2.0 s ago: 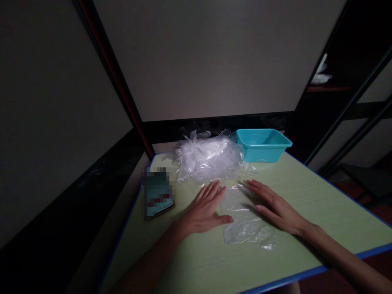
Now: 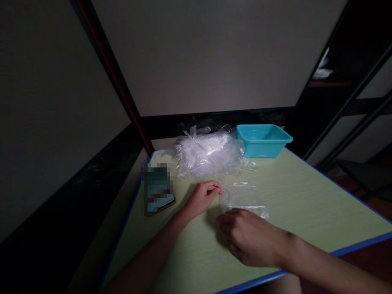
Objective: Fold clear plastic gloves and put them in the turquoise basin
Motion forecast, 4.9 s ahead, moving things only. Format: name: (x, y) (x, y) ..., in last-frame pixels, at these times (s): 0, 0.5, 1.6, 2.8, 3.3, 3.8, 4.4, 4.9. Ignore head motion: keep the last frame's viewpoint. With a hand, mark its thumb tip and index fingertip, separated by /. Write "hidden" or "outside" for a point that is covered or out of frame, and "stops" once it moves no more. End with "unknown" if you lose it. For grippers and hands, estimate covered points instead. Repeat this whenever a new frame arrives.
clear plastic glove: (244, 204) (241, 204) (241, 207) (237, 212) stops
left hand: (221, 190)/(223, 191) (219, 202)/(228, 193) (220, 184)/(214, 187) (210, 181)/(203, 163) (212, 185)/(211, 175) (211, 187)/(212, 178) stops
right hand: (229, 240)/(227, 242) (233, 226)/(229, 224) (269, 180)/(266, 181) (278, 232)/(268, 222) (262, 226)/(238, 184) (263, 228)/(240, 182) (256, 234)/(234, 184) (265, 224)/(249, 198)

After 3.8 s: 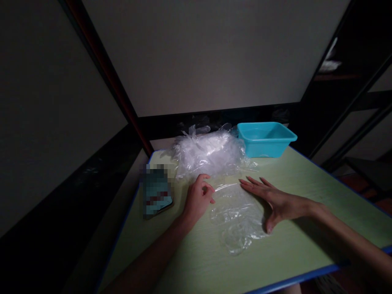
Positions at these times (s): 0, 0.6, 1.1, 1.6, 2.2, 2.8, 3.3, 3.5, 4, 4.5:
clear plastic glove: (238, 216) (237, 217) (238, 217) (237, 216) (236, 217) (236, 216) (235, 215) (236, 213) (236, 203) (230, 194)
left hand: (210, 189)/(211, 180) (211, 189)/(212, 180) (210, 189)/(211, 181) (210, 188)/(211, 181) (210, 189)/(212, 181) (210, 189)/(212, 181) (215, 194)/(216, 182) (215, 200)/(217, 187) (213, 196)/(214, 182) (209, 191)/(210, 179)
right hand: (265, 233)/(240, 183) (257, 239)/(234, 186) (267, 229)/(250, 201) (282, 237)/(273, 239) (283, 235)/(262, 225) (270, 222)/(259, 220) (267, 217)/(254, 215) (266, 216)/(253, 214) (256, 199)/(255, 205) (248, 188)/(246, 180)

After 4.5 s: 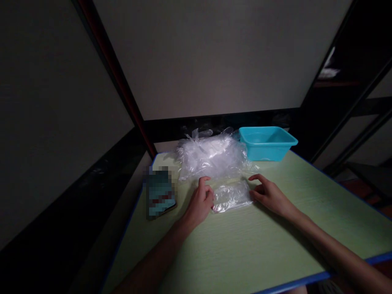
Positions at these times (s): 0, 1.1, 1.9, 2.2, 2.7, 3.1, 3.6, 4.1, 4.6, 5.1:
left hand: (212, 194)/(212, 182) (211, 194)/(212, 182) (257, 204)/(243, 183) (257, 208)/(239, 184) (250, 214)/(231, 187) (247, 214)/(229, 188) (241, 208)/(226, 183) (231, 208)/(231, 186) (241, 216)/(239, 193) (251, 226)/(246, 198)
right hand: (250, 191)/(248, 183) (238, 214)/(235, 187) (242, 211)/(235, 187) (242, 212)/(235, 185) (240, 219)/(235, 186) (239, 217)/(235, 186) (244, 208)/(240, 182) (254, 188)/(246, 177) (257, 188)/(248, 177) (250, 202)/(239, 187)

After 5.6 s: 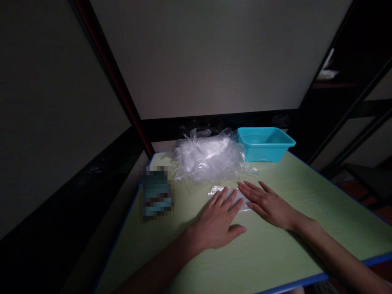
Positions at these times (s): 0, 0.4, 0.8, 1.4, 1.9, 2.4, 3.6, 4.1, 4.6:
clear plastic glove: (233, 199) (233, 199) (232, 200) (235, 208) (233, 201) (232, 200) (235, 209) (236, 209) (249, 221)
left hand: (248, 232)/(244, 201) (247, 231)/(244, 199) (242, 224)/(244, 203) (221, 209)/(232, 196) (248, 236)/(254, 212) (254, 250)/(256, 216) (247, 227)/(242, 195) (247, 228)/(242, 197) (243, 230)/(245, 233)
right hand: (248, 206)/(237, 188) (249, 207)/(238, 189) (248, 206)/(239, 186) (253, 209)/(245, 200) (255, 207)/(251, 209) (256, 205)/(250, 207) (257, 221)/(256, 224) (255, 224)/(254, 225) (270, 249)/(263, 246)

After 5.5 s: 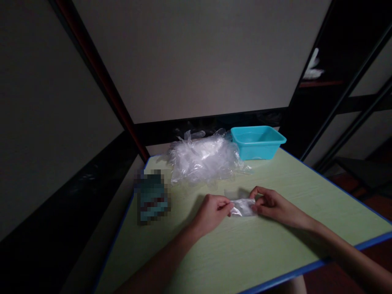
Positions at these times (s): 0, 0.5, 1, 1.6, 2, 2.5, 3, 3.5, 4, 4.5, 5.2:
clear plastic glove: (242, 207) (241, 203) (238, 200) (238, 201) (236, 200) (237, 201) (238, 202) (238, 202) (238, 202) (244, 191) (244, 188)
left hand: (233, 205)/(235, 214) (232, 198)/(230, 197) (228, 209)/(225, 188) (231, 210)/(226, 190) (230, 210)/(227, 192) (222, 201)/(223, 193) (239, 224)/(238, 198) (240, 224)/(239, 200) (241, 223)/(239, 198) (245, 209)/(245, 185) (244, 220)/(248, 191)
right hand: (252, 207)/(253, 204) (246, 198)/(249, 193) (244, 194)/(247, 188) (247, 191)/(247, 192) (234, 224)/(227, 194) (234, 224)/(229, 191) (237, 227)/(231, 193) (237, 229)/(231, 193) (238, 226)/(232, 193) (248, 205)/(241, 178) (259, 212)/(245, 186)

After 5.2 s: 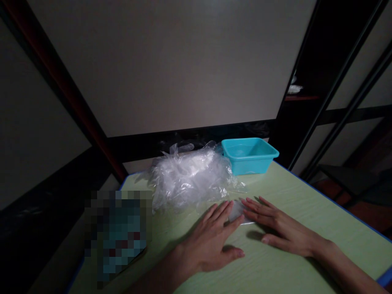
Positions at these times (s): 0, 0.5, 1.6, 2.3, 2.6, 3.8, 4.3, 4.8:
left hand: (243, 258)/(245, 216) (242, 259)/(247, 220) (239, 255)/(244, 221) (229, 230)/(234, 240) (234, 236)/(243, 225) (221, 219)/(228, 199) (222, 220)/(226, 195) (222, 220)/(225, 195)
right hand: (260, 245)/(241, 211) (262, 241)/(244, 218) (260, 239)/(246, 227) (261, 236)/(251, 229) (254, 223)/(241, 210) (250, 229)/(235, 208) (249, 249)/(230, 217) (248, 252)/(228, 222)

